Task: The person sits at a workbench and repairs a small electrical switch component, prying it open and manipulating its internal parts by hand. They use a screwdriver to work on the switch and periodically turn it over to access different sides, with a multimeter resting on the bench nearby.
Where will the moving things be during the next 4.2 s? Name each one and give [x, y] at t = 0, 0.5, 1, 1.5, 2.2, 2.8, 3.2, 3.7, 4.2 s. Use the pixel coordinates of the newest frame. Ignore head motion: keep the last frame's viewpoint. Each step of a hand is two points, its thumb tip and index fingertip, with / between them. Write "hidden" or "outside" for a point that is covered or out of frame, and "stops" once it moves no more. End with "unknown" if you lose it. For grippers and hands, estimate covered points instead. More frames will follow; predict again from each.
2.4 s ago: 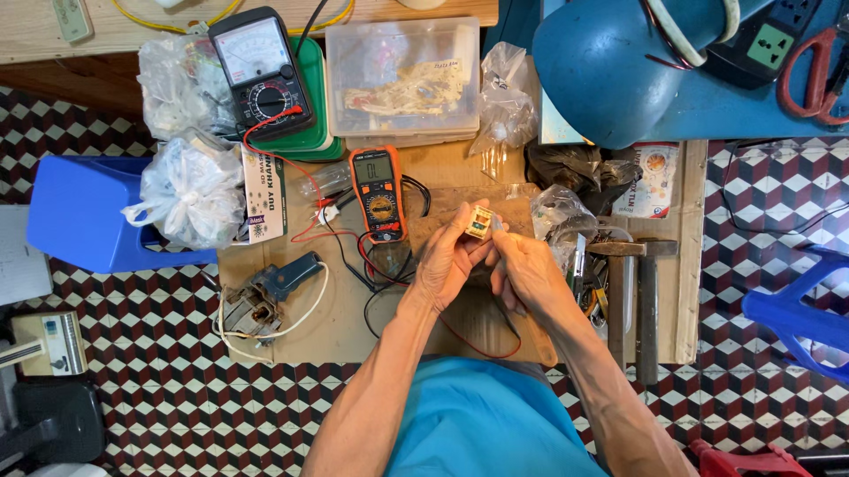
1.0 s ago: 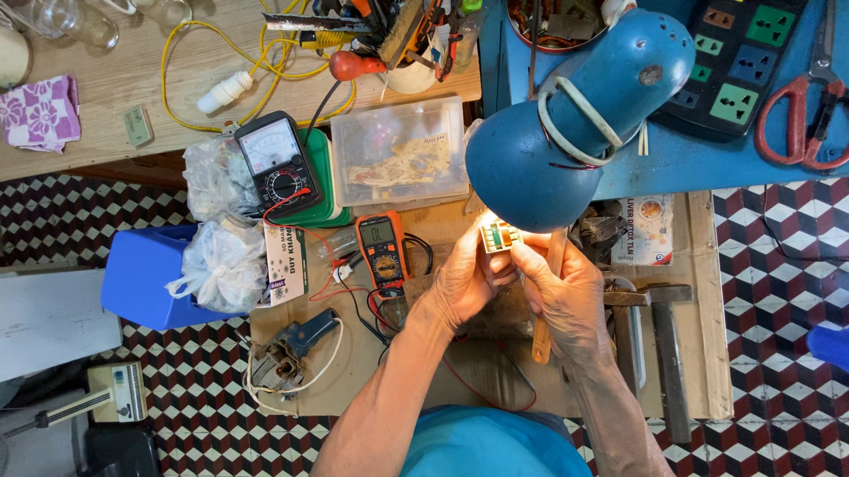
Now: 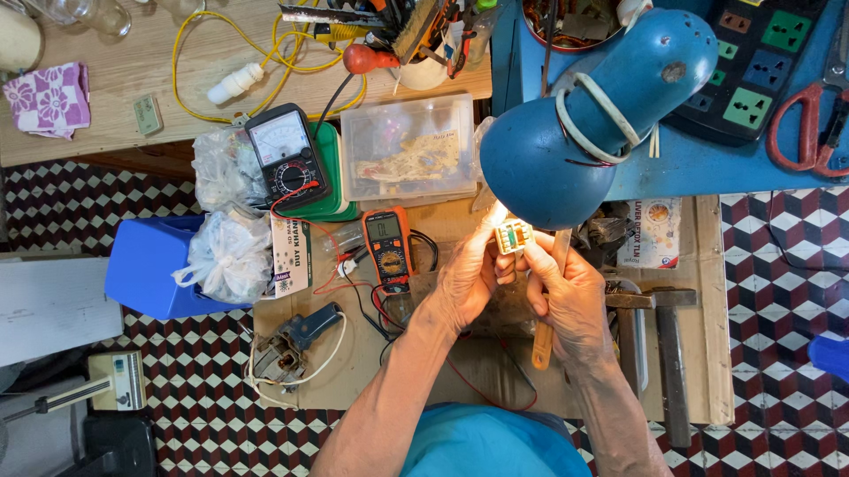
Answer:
small cream and green switch component: [511, 237] [508, 238] [500, 244] [503, 243] [491, 243] [487, 250] [488, 257] stops
left hand: [493, 208]/[517, 231] [488, 208]/[515, 233] [478, 216]/[513, 232] [490, 232]/[491, 227] [481, 255]/[480, 222] [473, 256]/[475, 238] [471, 258]/[477, 249] [470, 255]/[475, 249] [469, 255]/[486, 250]
right hand: [535, 250]/[521, 234] [527, 250]/[513, 236] [519, 259]/[509, 239] [512, 263]/[512, 242] [514, 261]/[502, 238] [506, 268]/[502, 247] [503, 269]/[506, 245] [499, 277]/[502, 242] [506, 270]/[503, 248]

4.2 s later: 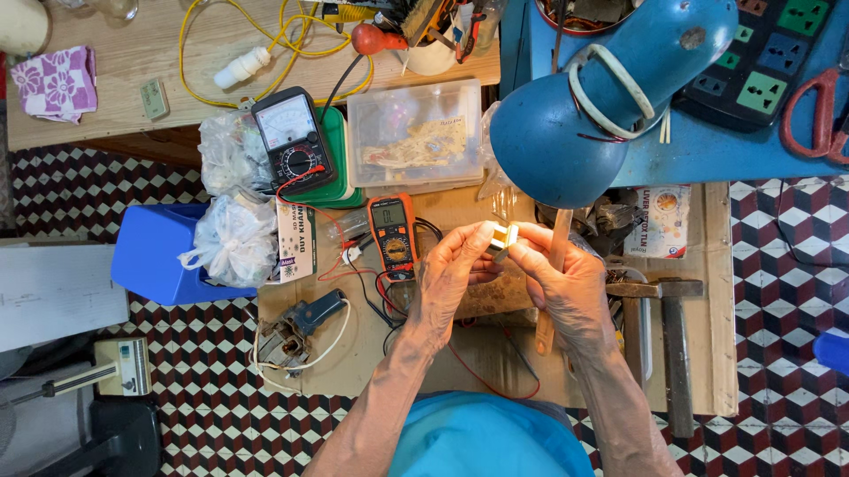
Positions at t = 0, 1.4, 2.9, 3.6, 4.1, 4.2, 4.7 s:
knife with orange wooden handle: [554, 272] [558, 284] [556, 313] [556, 325] [544, 331] [542, 330] [540, 323]
left hand: [480, 231]/[496, 229] [489, 226]/[497, 231] [518, 256]/[504, 224] [511, 263]/[500, 230] [507, 267]/[496, 235] stops
right hand: [516, 247]/[513, 228] [560, 234]/[533, 223] [563, 267]/[539, 241] [537, 280]/[529, 245] [527, 282]/[523, 248] stops

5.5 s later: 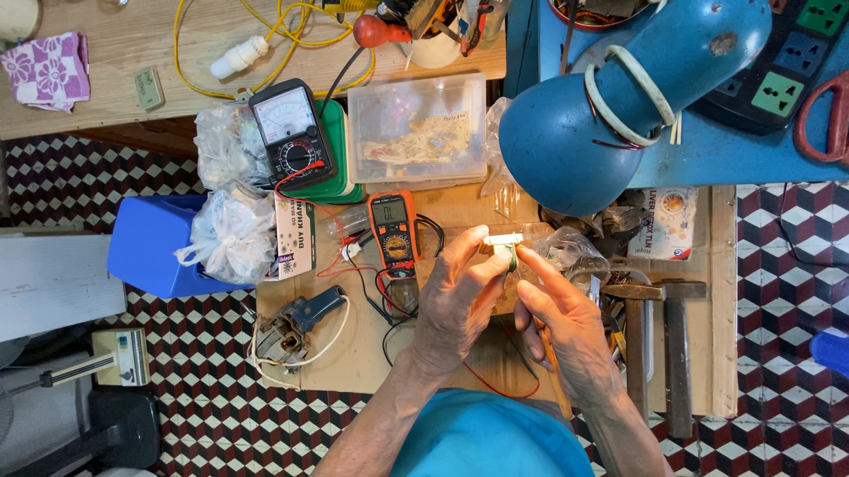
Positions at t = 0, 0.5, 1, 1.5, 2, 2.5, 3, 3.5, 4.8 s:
small cream and green switch component: [503, 249] [492, 246] [496, 258] [507, 246] [510, 226] [511, 231] [511, 230] [499, 231] [496, 240]
knife with orange wooden handle: [541, 331] [538, 325] [552, 308] [550, 289] [546, 277] [549, 278] [548, 278] [543, 280] [543, 285]
left hand: [502, 279]/[502, 256] [497, 267]/[481, 238] [503, 272]/[491, 239] [503, 267]/[494, 224] [493, 236]/[504, 218] [494, 240]/[502, 215] [491, 238]/[505, 213] [477, 237]/[498, 220] [487, 253]/[488, 227]
right hand: [528, 289]/[521, 252] [532, 283]/[520, 255] [530, 274]/[524, 248] [523, 257]/[515, 241] [520, 240]/[523, 236] [529, 237]/[519, 231] [521, 246]/[524, 232] [517, 250]/[513, 233] [516, 248]/[507, 238]

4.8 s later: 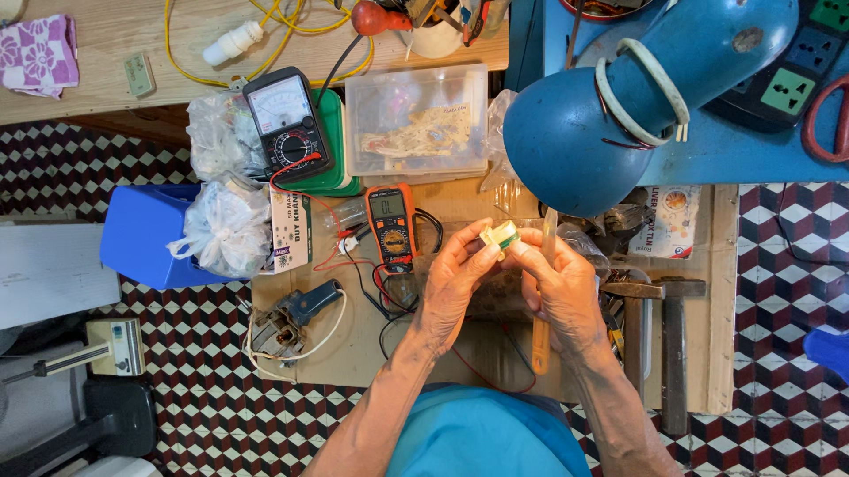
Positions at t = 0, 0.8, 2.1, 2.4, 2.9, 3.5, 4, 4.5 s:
small cream and green switch component: [499, 237] [497, 266] [452, 304] [486, 293] [521, 294] [513, 262] [508, 248] [508, 247]
knife with orange wooden handle: [545, 285] [542, 304] [511, 454] [582, 410] [601, 364] [565, 270] [560, 256] [560, 255]
left hand: [489, 250]/[490, 223] [477, 256]/[482, 262] [421, 299]/[453, 306] [457, 291]/[489, 290] [493, 301]/[510, 286] [488, 248]/[512, 255] [480, 232]/[511, 244] [479, 228]/[510, 239]
right hand: [519, 246]/[510, 236] [519, 260]/[514, 284] [506, 406]/[484, 393] [587, 373]/[550, 354] [595, 329]/[563, 311] [541, 254]/[532, 256] [531, 241]/[529, 244] [533, 245]/[529, 244]

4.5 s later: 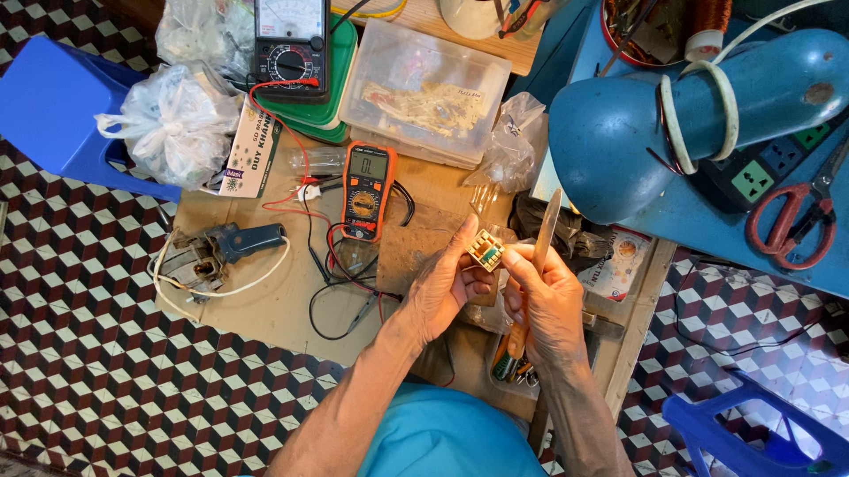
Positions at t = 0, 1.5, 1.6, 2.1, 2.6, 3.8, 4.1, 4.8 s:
small cream and green switch component: [487, 250] [473, 256] [470, 258] [452, 266] [464, 276] stops
knife with orange wooden handle: [533, 273] [516, 282] [513, 283] [491, 297] [500, 302] [504, 299] [507, 311] [487, 331]
left hand: [466, 224]/[488, 245] [470, 275]/[459, 252] [468, 278]/[457, 255] [448, 283]/[441, 263] [454, 294]/[457, 272] [455, 293]/[439, 265] [449, 294]/[437, 268] [452, 289]/[452, 264]
right hand: [513, 256]/[507, 254] [491, 271]/[486, 262] [489, 271]/[484, 262] [493, 284]/[481, 265] [487, 283]/[481, 262] [495, 281]/[478, 270] [515, 294]/[496, 266] [483, 293]/[475, 266]

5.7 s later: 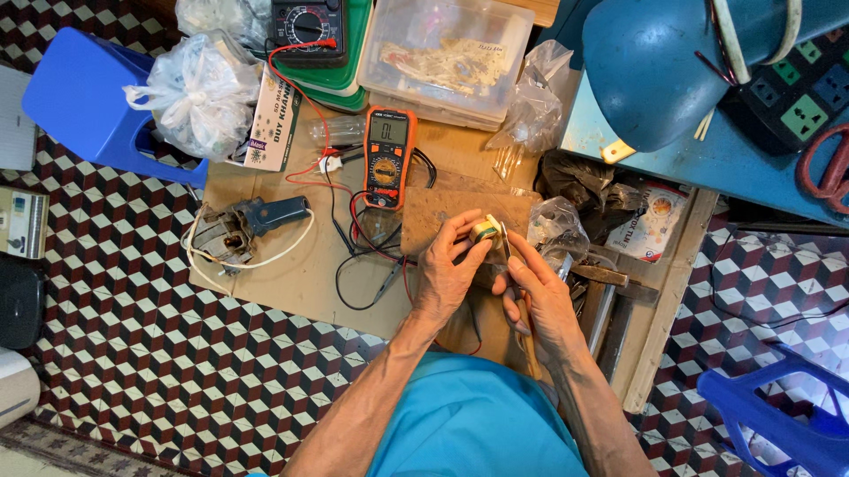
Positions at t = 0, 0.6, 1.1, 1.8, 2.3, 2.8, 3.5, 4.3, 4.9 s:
small cream and green switch component: [486, 231] [490, 237] [492, 240] [495, 229] [508, 201] [517, 195] [519, 198] [559, 153] [572, 159]
knife with orange wooden handle: [520, 301] [520, 304] [529, 294] [535, 295] [559, 272] [557, 268] [554, 272] [600, 230] [603, 225]
left hand: [486, 244]/[477, 214] [486, 252]/[481, 228] [486, 253]/[486, 230] [493, 240]/[491, 213] [512, 216]/[500, 181] [520, 217]/[511, 182] [522, 218]/[508, 187] [564, 164]/[562, 133] [562, 145]/[581, 133]
right hand: [515, 262]/[510, 235] [521, 266]/[511, 243] [520, 254]/[507, 235] [535, 251]/[514, 232] [561, 228]/[546, 205] [557, 229]/[542, 202] [566, 223]/[540, 193] [623, 178]/[587, 155] [624, 169]/[593, 167]

